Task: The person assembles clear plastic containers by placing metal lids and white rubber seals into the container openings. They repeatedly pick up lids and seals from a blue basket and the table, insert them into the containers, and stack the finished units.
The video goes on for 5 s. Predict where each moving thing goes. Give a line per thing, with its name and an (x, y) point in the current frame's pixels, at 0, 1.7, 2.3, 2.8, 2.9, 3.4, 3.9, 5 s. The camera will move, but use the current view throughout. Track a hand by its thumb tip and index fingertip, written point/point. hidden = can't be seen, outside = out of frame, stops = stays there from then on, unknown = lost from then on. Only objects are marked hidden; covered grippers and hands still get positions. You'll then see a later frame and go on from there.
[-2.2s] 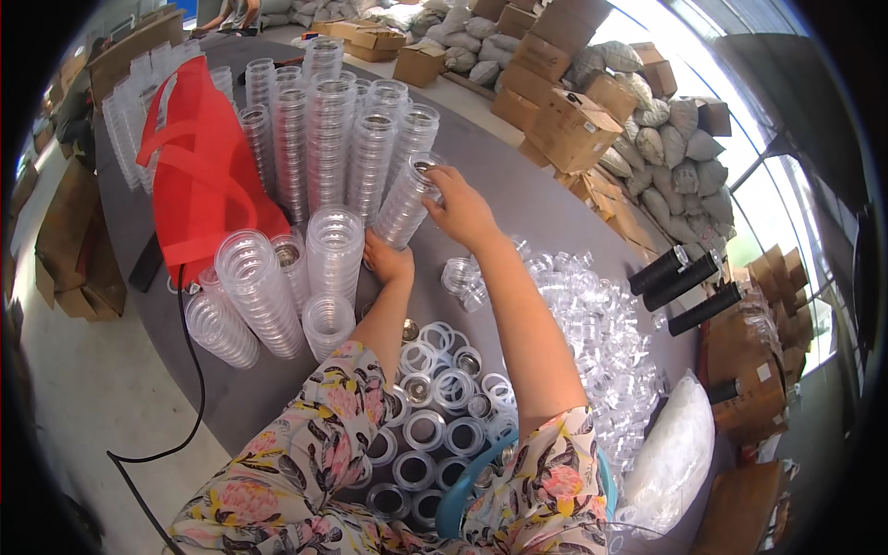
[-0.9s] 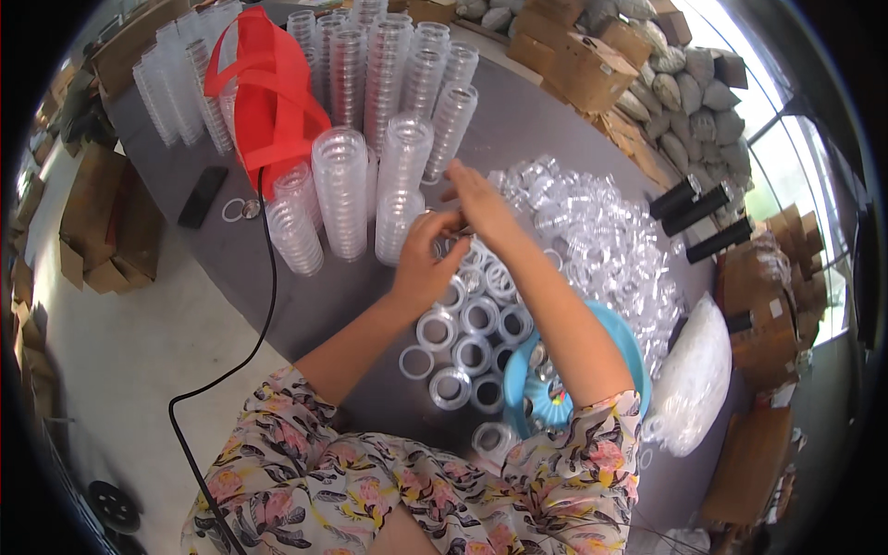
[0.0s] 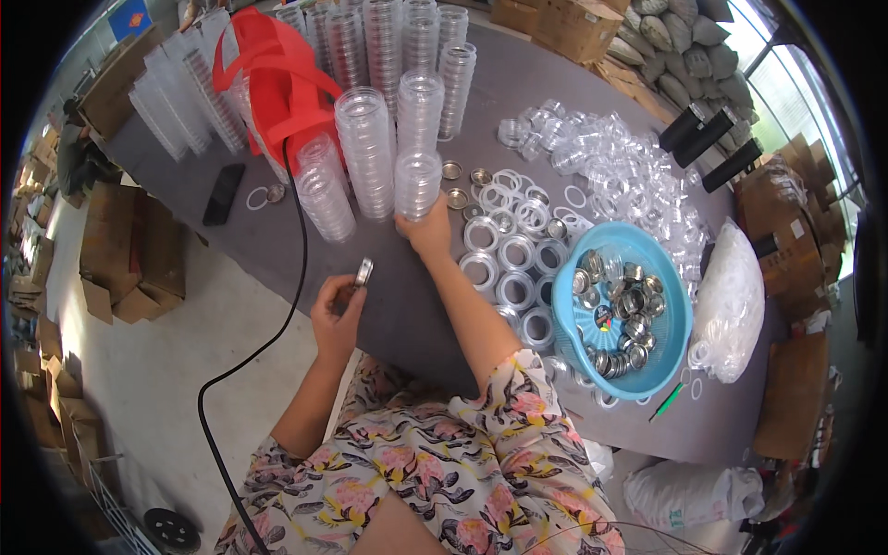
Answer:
short stack of clear plastic rings: (418, 185) (416, 277) (416, 277) (421, 274) (419, 273) (414, 275) (414, 275) (422, 277)
round metal insert: (457, 198) (457, 198) (415, 265) (419, 259) (412, 250) (351, 272) (355, 278) hidden
round metal insert: (472, 212) (472, 212) (472, 212) (472, 212) (472, 212) (472, 212) hidden (414, 261)
clear plastic lid ring: hidden (415, 262) (415, 262) (417, 259) (412, 252) (352, 275) (356, 278) hidden
left hand: (362, 291)/(358, 281) (362, 294)/(365, 273) (405, 286)/(420, 254) (409, 285)/(419, 273) (402, 274)/(410, 260) (356, 297)/(357, 281) (351, 299)/(353, 278) (405, 282)/(416, 270)
right hand: (398, 217)/(432, 187) (457, 208)/(459, 204) (434, 277)/(429, 263) (396, 293)/(428, 241) (396, 295)/(427, 240) (449, 257)/(466, 237) (461, 200)/(466, 193) (409, 296)/(438, 247)

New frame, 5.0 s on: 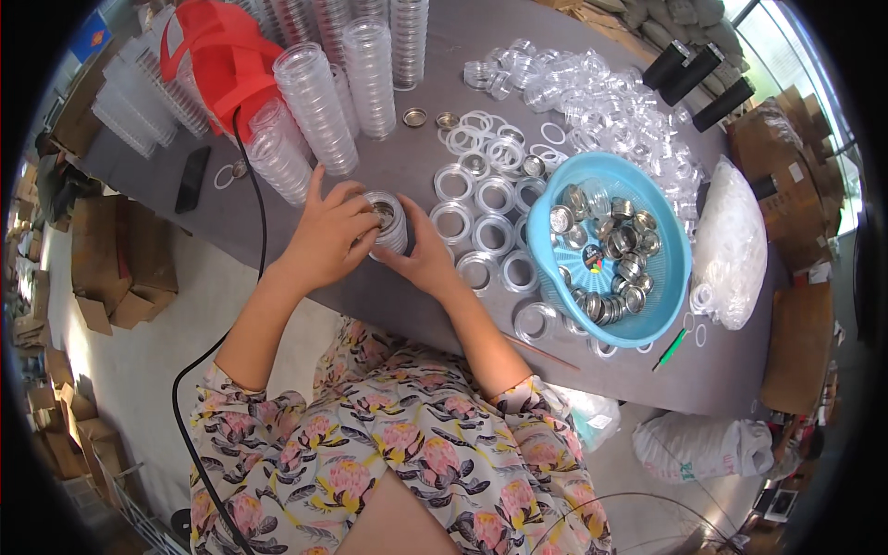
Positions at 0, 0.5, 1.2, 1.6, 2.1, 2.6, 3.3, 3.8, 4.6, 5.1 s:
round metal insert: (380, 214) (347, 200) (322, 234) (318, 234) (316, 230) hidden hidden hidden hidden hidden
round metal insert: (413, 118) (413, 118) (407, 120) (386, 144) (384, 223) (344, 199) (322, 228) (316, 228) (315, 228) hidden
round metal insert: (447, 121) (447, 121) (447, 121) (447, 121) (447, 121) (447, 121) (445, 125) (383, 152) (381, 224) (343, 203)
clear plastic lid ring: (382, 215) (348, 200) (325, 235) (321, 233) (316, 231) hidden hidden hidden hidden hidden
clear plastic lid ring: hidden (378, 225) (378, 225) (378, 225) (385, 225) (346, 199) (323, 230) (319, 229) (315, 230) hidden
clear plastic lid ring: hidden hidden hidden hidden hidden (378, 228) (378, 228) (378, 228) (383, 227) (346, 202)
left hand: (368, 235)/(378, 222) (339, 215)/(341, 203) (326, 260)/(322, 238) (324, 258)/(315, 228) (377, 252)/(385, 238) (327, 217)/(333, 214) (322, 259)/(318, 229) (324, 258)/(320, 227) (377, 255)/(386, 231) (347, 229)/(348, 222)
right hand: (378, 251)/(403, 196) (365, 255)/(390, 201) (409, 133)/(409, 123) (401, 165)/(400, 154) (387, 261)/(405, 202) (369, 256)/(392, 202) (436, 134)/(443, 120) (398, 172)/(396, 161) (380, 258)/(403, 201) (371, 258)/(395, 207)

